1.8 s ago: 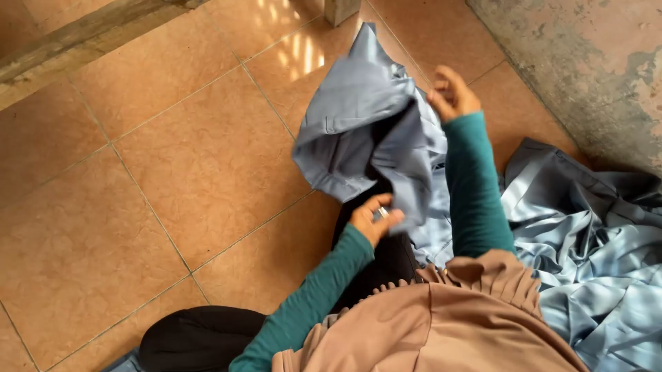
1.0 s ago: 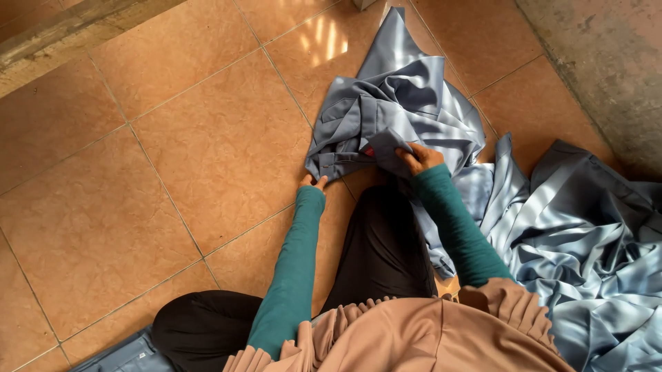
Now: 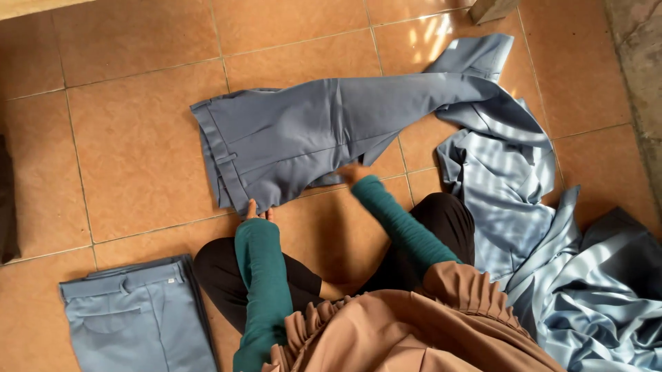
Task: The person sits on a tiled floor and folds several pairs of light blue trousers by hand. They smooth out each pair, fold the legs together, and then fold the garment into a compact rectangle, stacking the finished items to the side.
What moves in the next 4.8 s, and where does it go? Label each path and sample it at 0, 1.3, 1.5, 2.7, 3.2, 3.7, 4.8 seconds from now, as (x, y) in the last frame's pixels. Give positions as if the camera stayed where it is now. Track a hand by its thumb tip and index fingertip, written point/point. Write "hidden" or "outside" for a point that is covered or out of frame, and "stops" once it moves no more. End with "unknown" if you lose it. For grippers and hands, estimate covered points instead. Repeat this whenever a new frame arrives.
light blue trousers: (341, 122) (344, 162) (324, 169) (273, 168) (266, 175) (257, 171) (286, 158)
left hand: (251, 197)/(251, 211) (273, 195)/(283, 194) (219, 181)/(232, 196) (193, 219)/(222, 230) (180, 225)/(204, 231) (149, 213)/(168, 207) (333, 185)/(334, 172)
right hand: (345, 176)/(337, 172) (353, 215)/(350, 207) (370, 196)/(371, 186) (304, 217)/(287, 197) (358, 176)/(355, 170) (369, 121)/(367, 125) (452, 158)/(455, 151)

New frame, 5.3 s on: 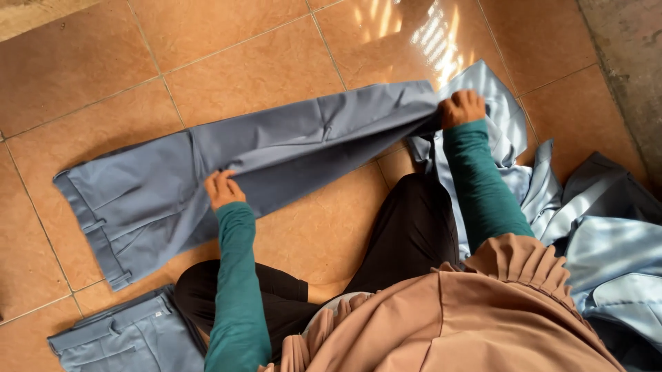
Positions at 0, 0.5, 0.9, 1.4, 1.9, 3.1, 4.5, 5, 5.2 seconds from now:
light blue trousers: (253, 160) (269, 165) (274, 161) (271, 163) (272, 167) (258, 169) (261, 173) (275, 172) (287, 165)
left hand: (225, 178)/(232, 173) (266, 211)/(268, 201) (260, 210)/(261, 198) (255, 213)/(256, 202) (248, 222)/(251, 215) (328, 203)/(334, 197) (243, 198)/(251, 187) (260, 205)/(247, 198) (272, 213)/(254, 204)
right hand: (443, 98)/(448, 108) (464, 156)/(456, 150) (430, 34)/(431, 26) (458, 138)/(452, 131) (464, 118)/(459, 125) (313, 174)/(308, 153) (255, 203)/(250, 165) (341, 201)/(322, 178) (352, 177)/(337, 163)

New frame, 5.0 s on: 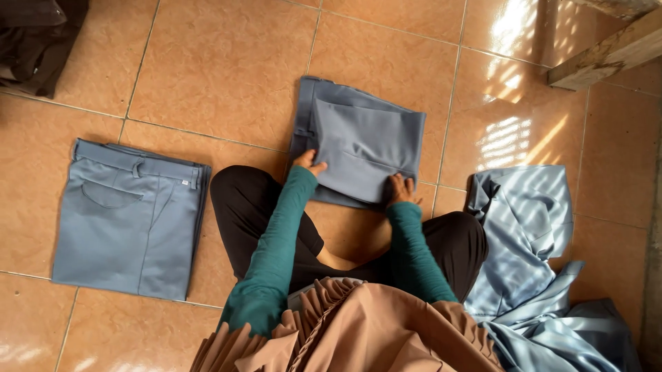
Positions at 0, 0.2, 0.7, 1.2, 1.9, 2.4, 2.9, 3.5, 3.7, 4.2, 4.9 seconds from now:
light blue trousers: (357, 145) (367, 147) (366, 139) (365, 141) (368, 140) (372, 143) (369, 154) (359, 118) (360, 134) (357, 167) (122, 208)
left hand: (325, 162)/(316, 150) (329, 175)/(317, 159) (339, 160)/(330, 142) (334, 166)/(333, 148) (335, 166)/(336, 147) (333, 167)/(330, 147) (341, 176)/(314, 165) (308, 158)/(309, 156) (320, 166)/(316, 165) (337, 183)/(324, 178) (140, 271)/(124, 277)
right hand: (393, 202)/(391, 174) (409, 191)/(405, 173) (365, 171)/(369, 153) (417, 155)/(430, 144) (416, 123)/(430, 109) (398, 180)/(410, 160) (363, 213)/(354, 182) (388, 110)/(402, 109) (409, 142)/(409, 146) (419, 163)/(413, 162) (196, 139)/(219, 112)

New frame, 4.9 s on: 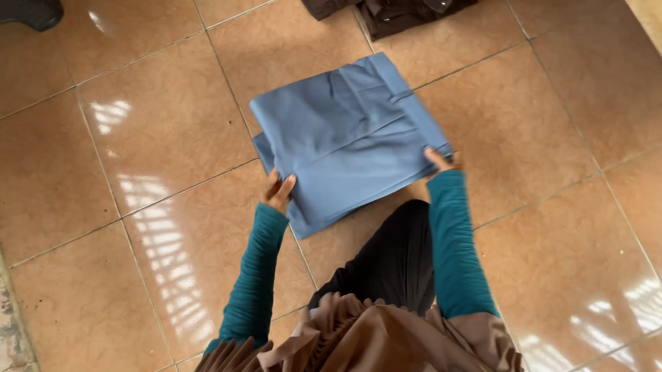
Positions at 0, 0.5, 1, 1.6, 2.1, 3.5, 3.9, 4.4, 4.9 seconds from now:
light blue trousers: (346, 139) (328, 157) (335, 152) (355, 141) stops
left hand: (301, 180)/(284, 169) (290, 209)/(280, 202) (301, 203)/(283, 191) (327, 179)/(311, 159) (421, 169)/(413, 143) outside outside outside outside
right hand: (428, 148)/(455, 145) (393, 174)/(406, 166) (401, 178)/(414, 172) (416, 170)/(431, 158) (442, 179)/(462, 166) outside outside outside outside

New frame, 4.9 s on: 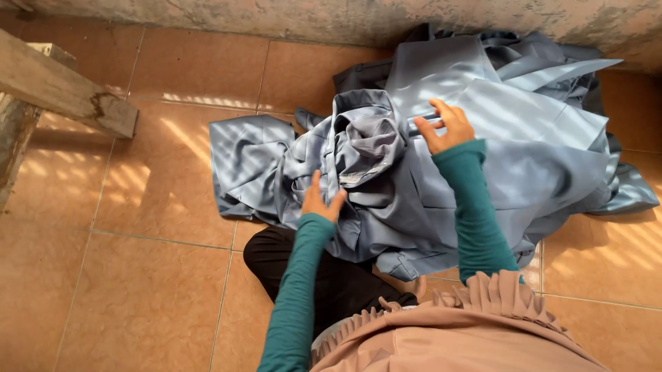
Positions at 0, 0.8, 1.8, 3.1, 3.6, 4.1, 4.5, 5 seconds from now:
light blue trousers: (388, 165) (304, 202) (288, 227) (254, 254) (200, 366) outside outside outside
left hand: (337, 195)/(313, 172) (172, 303)/(167, 295) (231, 339)/(237, 343) outside outside outside outside outside
right hand: (413, 123)/(428, 103) (250, 116)/(228, 81) (204, 286)/(202, 283) (256, 301)/(217, 302) (244, 331)/(207, 334) (233, 348)/(204, 333) (244, 280)/(228, 274) (210, 259)/(204, 245)

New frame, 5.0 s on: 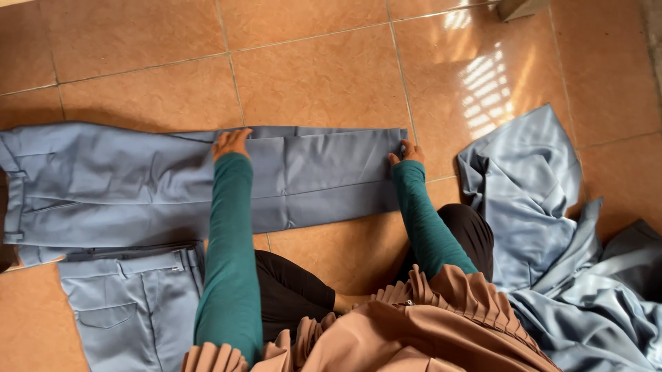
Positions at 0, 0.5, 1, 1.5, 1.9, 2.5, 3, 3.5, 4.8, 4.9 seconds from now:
light blue trousers: (202, 186) (216, 180) (211, 178) (248, 174) (283, 176) (272, 173) (268, 171) (293, 173) (341, 175) (342, 179)
left hand: (244, 154)/(248, 131) (243, 145)/(238, 143) (272, 132)/(262, 116) (297, 195)/(285, 182) (361, 216)/(356, 198) (269, 189)/(288, 181) (279, 201)/(277, 188) (329, 237)/(310, 202) (314, 217)/(281, 204) (317, 221)/(281, 206)
right hand: (391, 155)/(402, 142) (412, 161)/(419, 157) (394, 174)/(418, 164) (425, 162)/(435, 147) (477, 150)/(484, 145) (329, 180)/(335, 158) (393, 181)/(404, 169) (423, 167)/(430, 168) (351, 205)/(349, 183) (338, 222)/(336, 198)

